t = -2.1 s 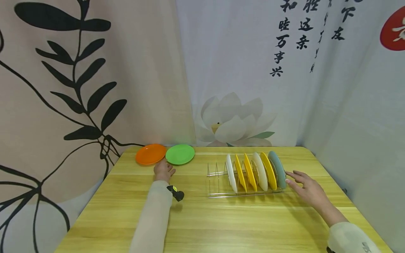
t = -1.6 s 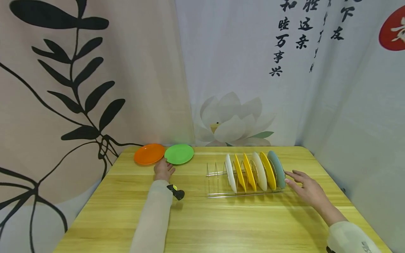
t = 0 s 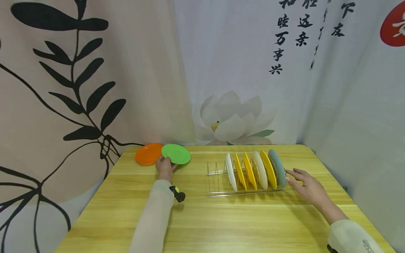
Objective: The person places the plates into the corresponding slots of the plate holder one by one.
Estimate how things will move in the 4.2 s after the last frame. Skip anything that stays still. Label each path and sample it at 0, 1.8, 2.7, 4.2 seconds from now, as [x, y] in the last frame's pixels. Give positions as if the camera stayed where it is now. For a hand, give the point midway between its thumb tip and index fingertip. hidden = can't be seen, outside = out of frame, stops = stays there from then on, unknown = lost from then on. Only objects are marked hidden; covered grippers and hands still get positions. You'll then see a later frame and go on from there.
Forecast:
green plate: [176, 154] [208, 150] [218, 164] [223, 175]
left hand: [165, 157] [194, 144] [208, 154] [175, 151]

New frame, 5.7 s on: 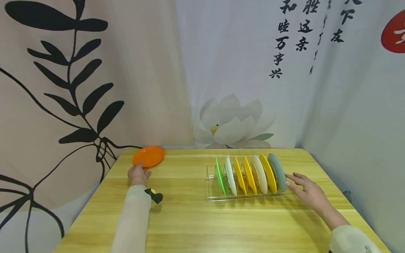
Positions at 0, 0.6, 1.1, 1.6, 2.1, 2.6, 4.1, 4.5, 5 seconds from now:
orange plate: [149, 157] [149, 155] [150, 155] [149, 157] [152, 163] [150, 165] [185, 154] [198, 158] [205, 164]
left hand: [136, 163] [138, 160] [140, 161] [139, 163] [136, 169] [133, 166] [168, 150] [181, 151] [192, 154]

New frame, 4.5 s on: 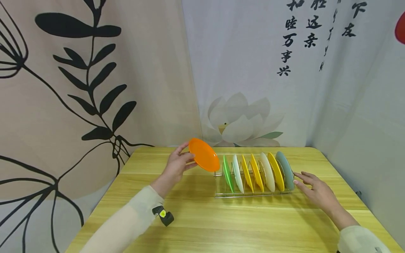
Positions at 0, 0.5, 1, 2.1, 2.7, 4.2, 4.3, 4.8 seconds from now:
green plate: [228, 174] [228, 174] [228, 174] [228, 174] [227, 173] [219, 161] stops
orange plate: [204, 155] [212, 161] [219, 172] [219, 172] [218, 173] [212, 157] stops
wire plate rack with plates: [254, 179] [254, 179] [254, 179] [254, 179] [253, 178] [245, 178] stops
left hand: [189, 148] [199, 151] [204, 155] [211, 180] [209, 177] [204, 165] [206, 168] [213, 171]
right hand: [291, 177] [291, 177] [291, 177] [290, 177] [290, 179] [282, 177] [281, 176] [277, 179]

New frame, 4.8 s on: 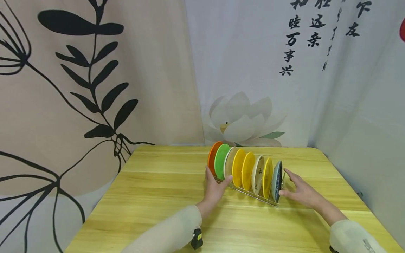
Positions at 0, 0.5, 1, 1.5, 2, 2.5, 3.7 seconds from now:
green plate: [221, 160] [218, 156] [216, 150] [217, 143] [219, 141] [219, 141] [223, 139]
orange plate: [213, 156] [211, 152] [211, 145] [215, 138] [217, 136] [218, 136] [223, 135]
wire plate rack with plates: [246, 178] [244, 178] [239, 178] [234, 175] [231, 175] [232, 175] [225, 174]
left hand: [214, 170] [211, 165] [208, 160] [204, 161] [208, 172] [216, 180] [204, 180]
right hand: [278, 179] [274, 185] [265, 193] [251, 201] [255, 183] [249, 184] [236, 190]

